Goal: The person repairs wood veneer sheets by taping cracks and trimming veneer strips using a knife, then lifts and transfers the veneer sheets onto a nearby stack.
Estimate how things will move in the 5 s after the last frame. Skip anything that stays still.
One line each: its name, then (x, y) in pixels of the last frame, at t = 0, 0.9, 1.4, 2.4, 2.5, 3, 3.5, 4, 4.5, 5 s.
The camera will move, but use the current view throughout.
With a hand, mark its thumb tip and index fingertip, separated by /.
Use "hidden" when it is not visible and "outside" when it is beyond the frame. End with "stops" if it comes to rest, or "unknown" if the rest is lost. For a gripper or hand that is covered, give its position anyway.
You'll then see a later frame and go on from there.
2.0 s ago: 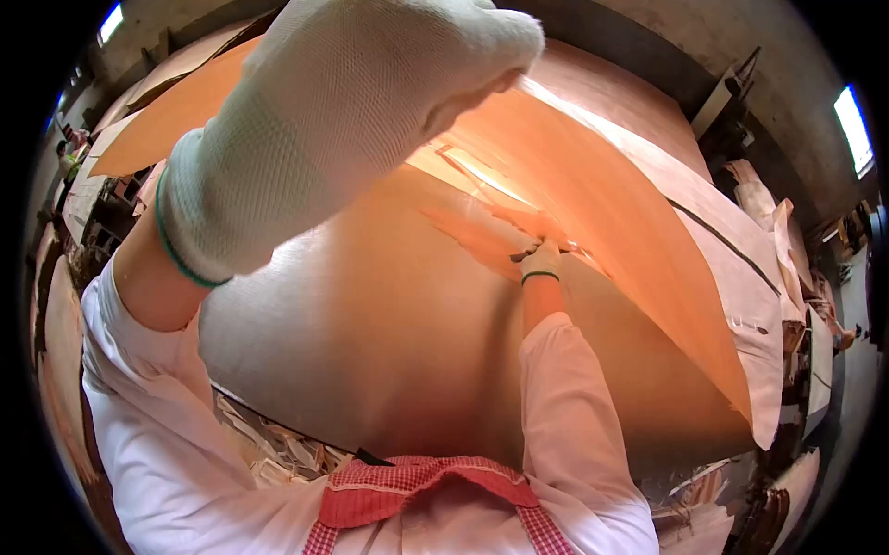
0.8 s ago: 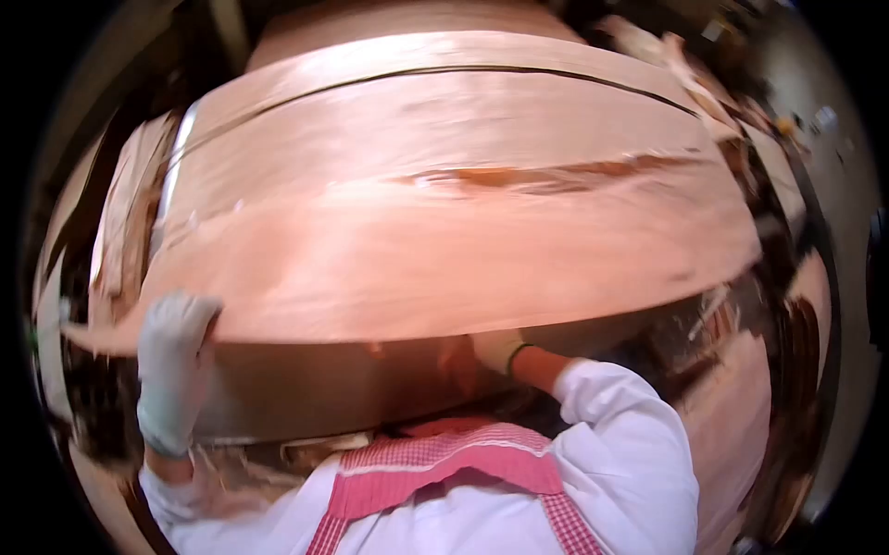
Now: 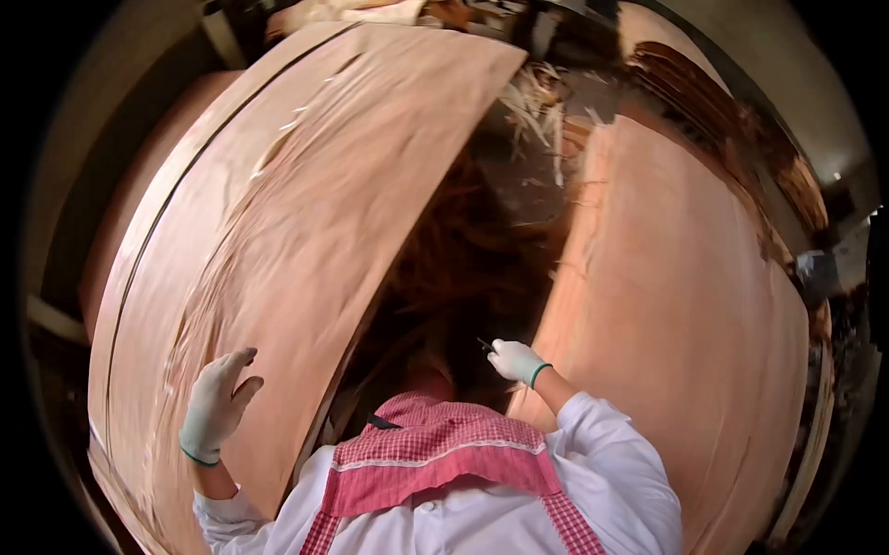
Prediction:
veneer sheet with taped crack: (271, 229) (271, 229) (271, 229) (271, 229) (271, 229) (271, 229) (271, 229) (271, 229) (370, 34) outside
small dark knife: (486, 345) (609, 180) (574, 79) (489, 23) (475, 23) (365, 7) outside (368, 8) (392, 9) (407, 3)
long thin bamboo stick: (178, 180) (178, 180) (178, 180) (178, 180) (178, 180) (178, 180) (331, 8) (391, 18) (413, 19) (413, 19)
left hand: (261, 384)/(253, 353) outside outside (476, 1)/(470, 5) outside/(452, 1) outside/(401, 2) (387, 3)/(384, 7) (422, 14)/(428, 18) (501, 47)/(506, 51) (491, 15)/(491, 18)
right hand: (492, 354)/(500, 355) (601, 178)/(605, 191) (571, 78)/(578, 85) (489, 24)/(494, 27) (473, 23)/(480, 25) (368, 8)/(365, 10) outside/(386, 0) (373, 7)/(375, 9) (397, 8)/(397, 10) (411, 2)/(411, 5)

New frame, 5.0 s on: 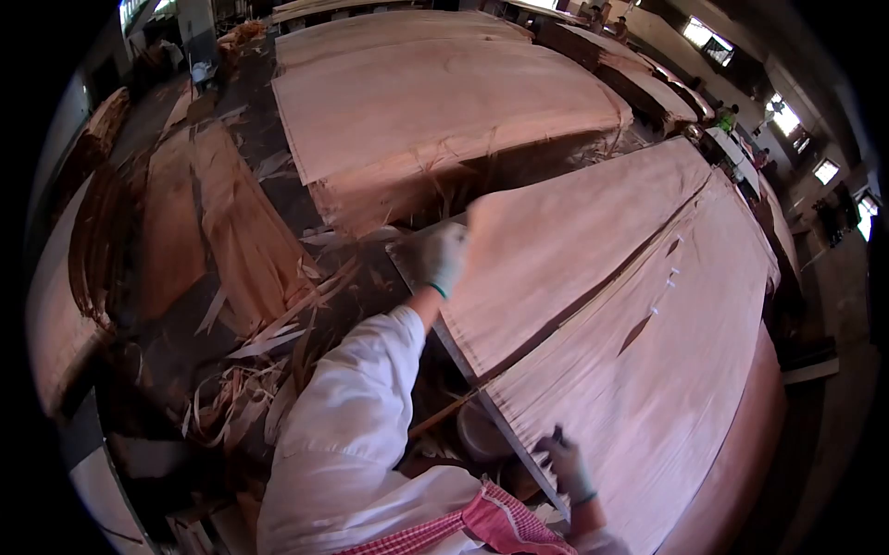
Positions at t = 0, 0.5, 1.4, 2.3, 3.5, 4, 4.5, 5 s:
veneer sheet with taped crack: (646, 305) (664, 305) (689, 397) (740, 469) (735, 523) (728, 524) (695, 536) (677, 535)
small dark knife: (557, 438) (608, 435) (624, 513) outside hidden hidden outside outside
long thin bamboo stick: (590, 302) (468, 397) (565, 519) hidden hidden hidden hidden hidden
left hand: (465, 239)/(464, 240) (474, 415)/(472, 399) outside/(582, 543) (662, 554)/(660, 552) outside outside outside outside
right hand: (550, 436)/(542, 444) (604, 418)/(600, 419) (629, 507)/(620, 509) outside unknown

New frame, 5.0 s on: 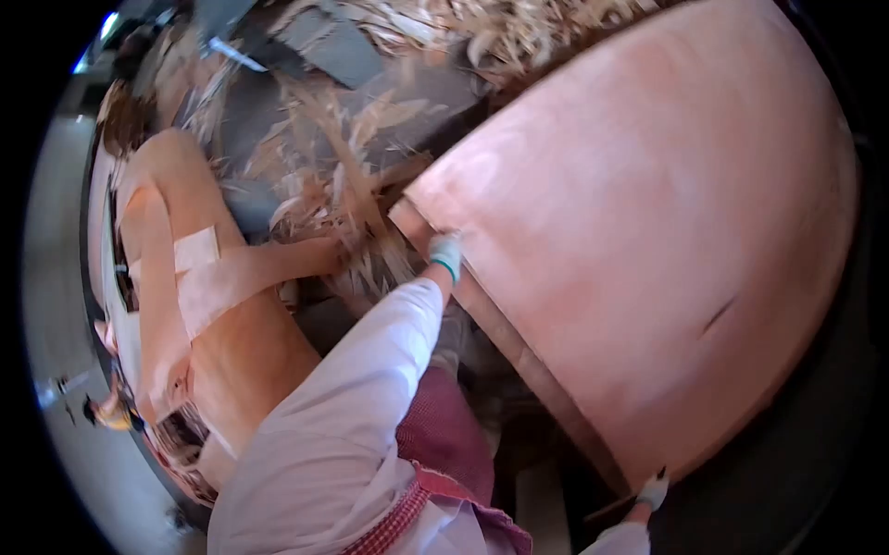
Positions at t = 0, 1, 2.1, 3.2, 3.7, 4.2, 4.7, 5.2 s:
veneer sheet with taped crack: (653, 222) (651, 314) (744, 312) (721, 202) stops
small dark knife: (660, 476) (636, 457) (643, 528) (543, 540) (323, 362) (361, 150) (310, 116) (268, 90)
long thin bamboo stick: hidden hidden (650, 524) (620, 520) (399, 243) (454, 74) (355, 11) (302, 87)
left hand: (459, 229)/(456, 236) (470, 262)/(464, 262) (595, 429)/(606, 418) (506, 520)/(521, 496) (264, 345)/(259, 338) (232, 263)/(235, 273) (175, 172)/(177, 170) (129, 191)/(132, 193)
right hand: (657, 466)/(664, 465) (634, 451)/(637, 460) (643, 525)/(641, 531) (533, 545)/(536, 526) (303, 364)/(317, 353) (355, 145)/(369, 152) (339, 23)/(357, 40) (258, 116)/(266, 121)

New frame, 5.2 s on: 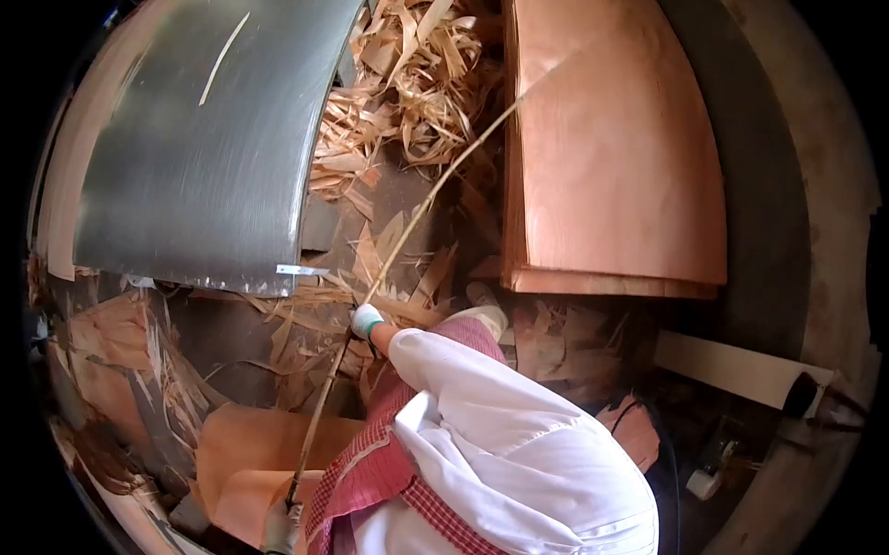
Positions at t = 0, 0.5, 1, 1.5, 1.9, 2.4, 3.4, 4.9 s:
small dark knife: (438, 264) (378, 272) (419, 268) (417, 237) (230, 235) (100, 245) (51, 281) (76, 261)
long thin bamboo stick: (392, 257) (433, 223) (472, 235) (423, 241) (255, 169) (96, 248) (49, 276) hidden
left hand: (291, 496)/(294, 495) (268, 437)/(261, 427) (267, 428)/(258, 418) (250, 429)/(240, 424) unknown
right hand: (348, 316)/(353, 315) (370, 272)/(380, 274) (404, 264)/(409, 267) (403, 232)/(406, 237) (230, 182)/(239, 181) (83, 214)/(87, 216) (48, 282)/(50, 275) (74, 263)/(78, 262)

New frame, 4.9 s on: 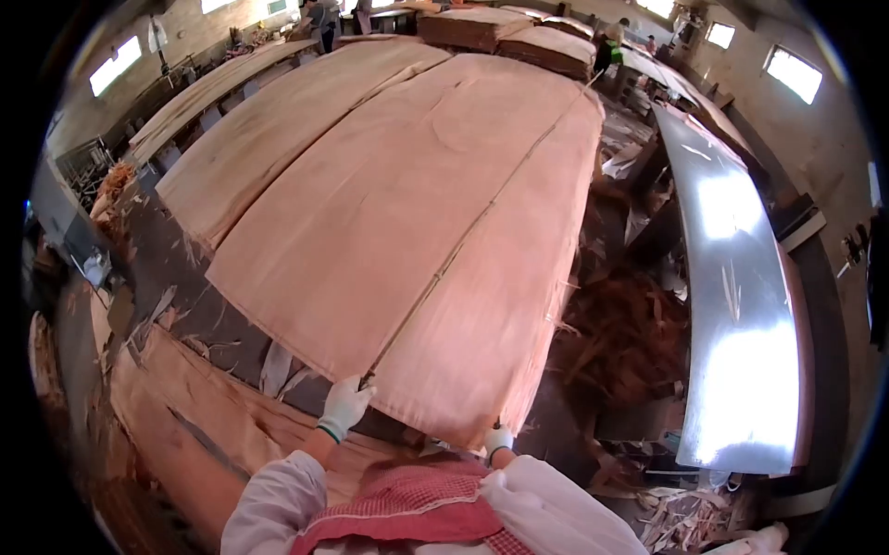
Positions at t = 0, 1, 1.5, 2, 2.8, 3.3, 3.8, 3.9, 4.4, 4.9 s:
small dark knife: (497, 425) (321, 316) (292, 302) (350, 304) (377, 304) (564, 487) (704, 534) (728, 514) (800, 454) (798, 448)
long thin bamboo stick: (444, 266) (351, 401) (306, 375) (311, 349) (346, 400) outside outside outside (742, 537) (772, 505)
veneer sheet with large tear: (424, 222) (386, 213) (330, 193) (289, 230) (299, 208) (366, 271) (631, 400) (666, 387) (763, 342) (782, 374)
left hand: (374, 389)/(363, 392) (347, 419)/(343, 407) (313, 381)/(311, 388) (282, 374)/(292, 384) (211, 256)/(213, 251) (303, 468)/(312, 457) outside outside (752, 479)/(763, 471) (769, 466)/(768, 461)
right hand: (486, 425)/(496, 427) (319, 318)/(326, 322) (285, 299)/(290, 304) (333, 303)/(344, 306) (361, 304)/(362, 310) (541, 479)/(537, 480) (691, 531)/(690, 526) (712, 517)/(711, 514) (789, 456)/(787, 454) (793, 447)/(793, 452)

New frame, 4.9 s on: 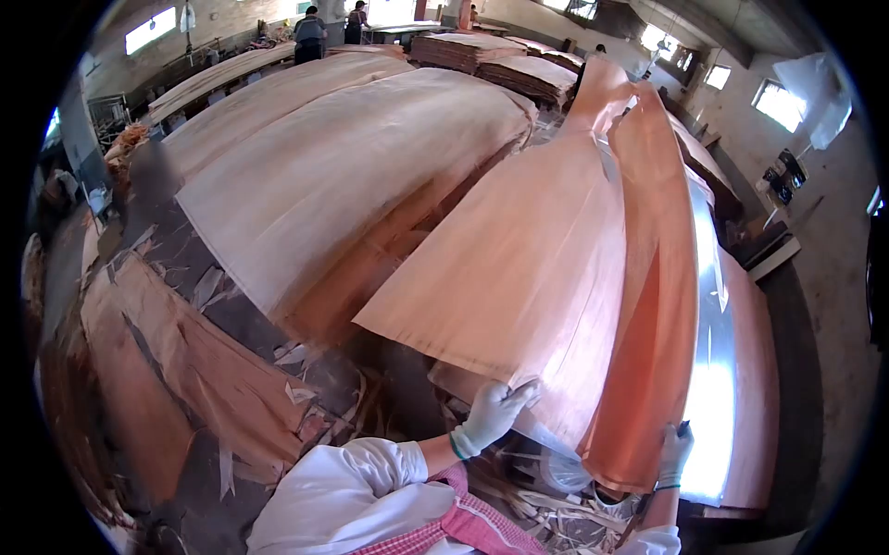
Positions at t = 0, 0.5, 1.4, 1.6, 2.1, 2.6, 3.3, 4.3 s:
small dark knife: (682, 429) (686, 440) (686, 458) (688, 449) (691, 439) (711, 434) (696, 474) (700, 456)
long thin bamboo stick: (632, 520) (646, 517) (664, 512) (666, 506) (664, 504) (678, 506) (674, 525) hidden
veneer sheet with large tear: (583, 271) (608, 298) (644, 323) (647, 323) (690, 337) (740, 343) (652, 326) (658, 316)
left hand: (534, 389)/(539, 385) (556, 420)/(557, 414) (551, 438)/(546, 432) (516, 400)/(511, 394) (672, 309)/(665, 315) (789, 267)/(783, 258) (504, 452)/(497, 448) (510, 404)/(505, 402)
right hand: (671, 426)/(671, 433) (677, 432)/(674, 432) (680, 457)/(681, 459) (682, 449)/(684, 449) (686, 440)/(685, 443) (702, 435)/(697, 436) (689, 472)/(690, 473) (695, 454)/(694, 456)

